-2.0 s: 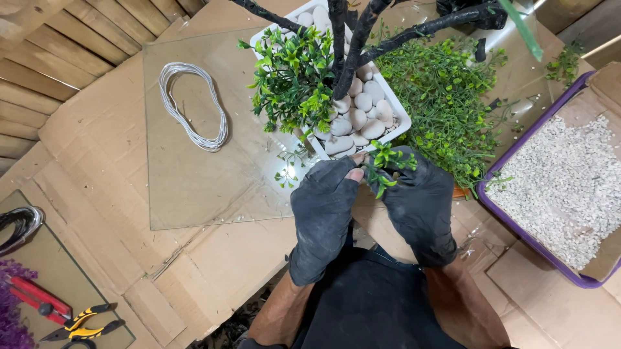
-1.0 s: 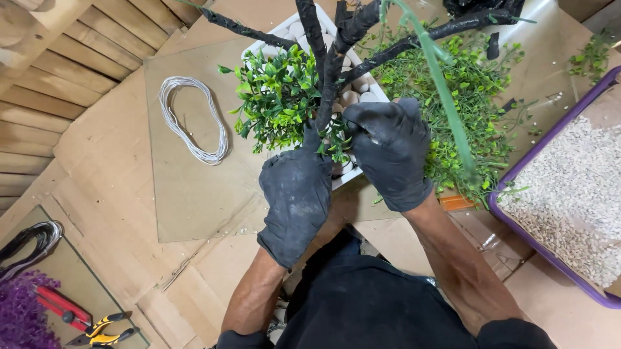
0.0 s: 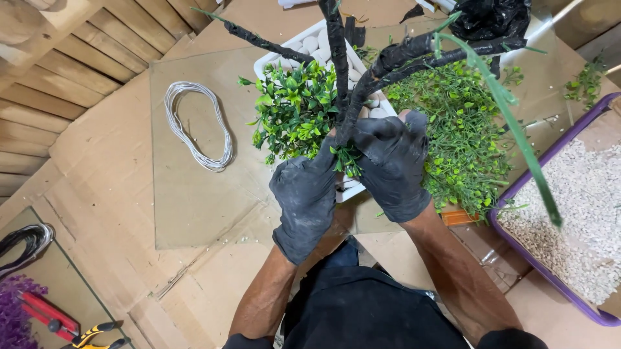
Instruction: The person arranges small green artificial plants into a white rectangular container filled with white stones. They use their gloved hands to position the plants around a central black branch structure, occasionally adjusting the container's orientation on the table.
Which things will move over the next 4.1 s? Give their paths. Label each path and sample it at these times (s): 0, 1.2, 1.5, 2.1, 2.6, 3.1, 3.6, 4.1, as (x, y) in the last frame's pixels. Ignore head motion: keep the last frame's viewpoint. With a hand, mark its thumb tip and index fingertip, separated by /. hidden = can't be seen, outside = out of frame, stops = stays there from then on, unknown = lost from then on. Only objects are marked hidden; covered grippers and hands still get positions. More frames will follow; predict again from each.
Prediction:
dark green artificial leaf sprig: (345, 158) (349, 159) (344, 156) (342, 156) (341, 155) (339, 156) (338, 154) (335, 151)
left hand: (335, 156)/(330, 137) (340, 171)/(334, 143) (329, 165)/(330, 144) (338, 166)/(328, 147) (339, 171)/(325, 153) (336, 175)/(324, 154) (333, 160)/(323, 144) (330, 167)/(321, 146)
right hand: (344, 128)/(355, 123) (371, 129)/(375, 114) (393, 115)/(387, 124) (357, 122)/(373, 117) (355, 125)/(375, 114) (361, 129)/(373, 123) (362, 126)/(376, 119) (369, 123)/(377, 117)

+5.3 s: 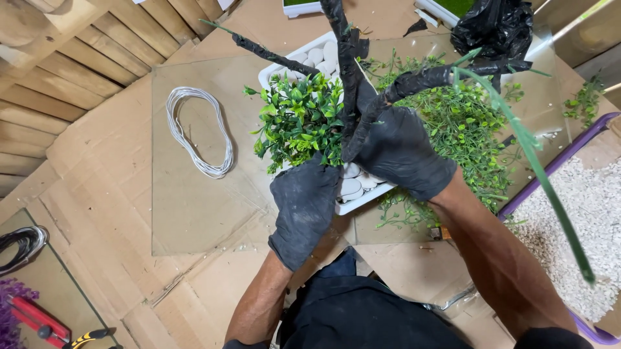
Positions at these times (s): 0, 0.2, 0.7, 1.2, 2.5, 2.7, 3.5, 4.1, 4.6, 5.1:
left hand: (340, 171)/(332, 162) (339, 170)/(332, 163) (337, 171)/(330, 165) (339, 175)/(330, 167) (343, 169)/(336, 168) (342, 172)/(334, 170) (343, 202)/(336, 180) (332, 205)/(326, 188) (334, 207)/(325, 183) (341, 213)/(332, 187)
right hand: (363, 117)/(383, 98) (361, 114)/(380, 97) (361, 114)/(377, 100) (360, 120)/(374, 109) (351, 132)/(362, 129) (354, 132)/(360, 123) (417, 215)/(435, 188) (407, 238)/(417, 220) (398, 244)/(404, 229) (392, 249)/(399, 231)

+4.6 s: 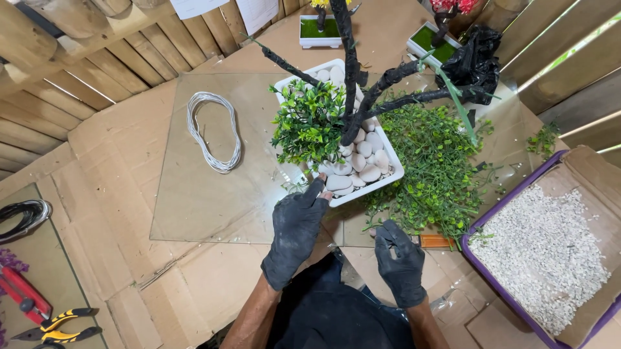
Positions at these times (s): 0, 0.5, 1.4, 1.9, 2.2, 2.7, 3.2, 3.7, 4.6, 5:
left hand: (326, 199)/(320, 177) (332, 206)/(326, 182) (340, 213)/(338, 195) (336, 218)/(337, 198) (337, 218)/(336, 198) (341, 215)/(338, 195) (341, 212)/(343, 197) (340, 210)/(341, 196) (333, 207)/(334, 192) (338, 209)/(335, 189)
right hand: (379, 239)/(386, 225) (374, 243)/(381, 226) (368, 248)/(374, 233) (368, 250)/(373, 234) (366, 249)/(371, 234) (365, 250)/(370, 235) (366, 247)/(371, 234) (366, 248)/(373, 236) (367, 252)/(369, 240) (368, 246)/(370, 233)

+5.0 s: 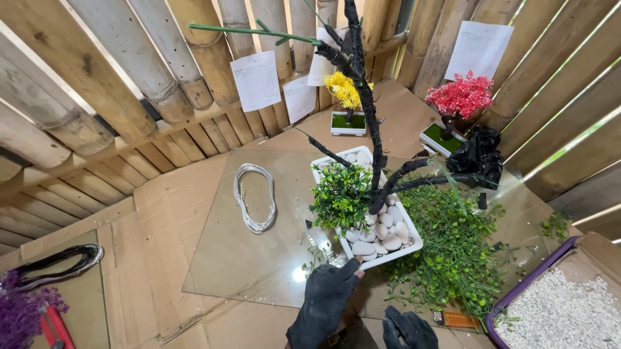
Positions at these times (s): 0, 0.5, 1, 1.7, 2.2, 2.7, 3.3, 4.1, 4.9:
white rectangular planter with stones and black branches: (366, 206) (366, 206) (361, 206) (357, 190) (357, 188) (357, 184) (350, 187) stops
left hand: (357, 278)/(356, 258) (351, 275)/(335, 254) (364, 266)/(337, 243) (357, 241)/(336, 221) (355, 236)/(335, 219) (349, 230)/(329, 214) (336, 229)/(320, 214) (328, 225)/(311, 212) (328, 226)/(314, 211)
right hand: (385, 321)/(388, 307) (408, 268)/(438, 247) (404, 255)/(421, 236) (390, 237)/(407, 221) (394, 236)/(410, 222) (397, 238)/(411, 225) (370, 237)/(393, 221) (393, 279)/(394, 270) (367, 294)/(370, 281)

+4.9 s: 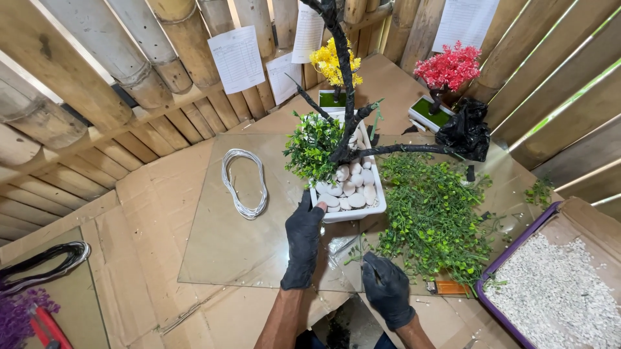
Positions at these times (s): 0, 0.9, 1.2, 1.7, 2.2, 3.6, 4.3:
left hand: (323, 205)/(307, 191) (308, 177)/(308, 176) (311, 185)/(310, 185) (319, 196)/(319, 195) (343, 200)/(345, 214) (282, 157)/(275, 150) (287, 164)/(285, 159)
right hand: (364, 268)/(367, 256) (366, 206)/(386, 187) (373, 202)/(380, 188) (384, 193)/(383, 179) (399, 174)/(393, 163) (400, 170)/(399, 160) (400, 158)/(401, 147)

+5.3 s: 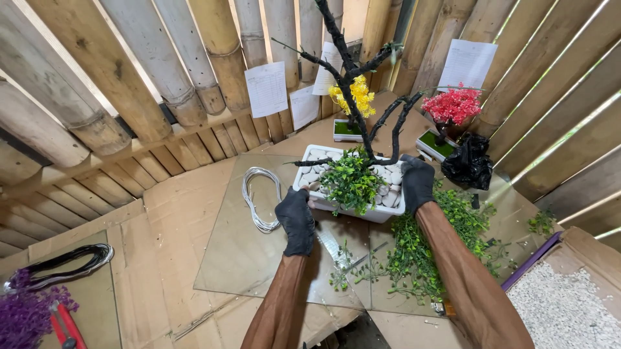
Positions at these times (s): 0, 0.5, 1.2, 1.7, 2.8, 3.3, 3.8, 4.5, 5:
left hand: (305, 188)/(300, 183) (304, 189)/(298, 183) (304, 192)/(297, 187) (302, 190)/(288, 183) (300, 192)/(287, 183) (303, 193)/(288, 184) (304, 190)/(291, 182) (292, 195)/(290, 203) (354, 213)/(347, 200)
right hand: (403, 161)/(400, 154) (393, 163)/(395, 156) (398, 156)/(397, 161) (396, 160)/(397, 159) (392, 164)/(395, 161) (417, 200)/(415, 192) (412, 216)/(407, 208) (469, 186)/(455, 174) (452, 182)/(451, 178)

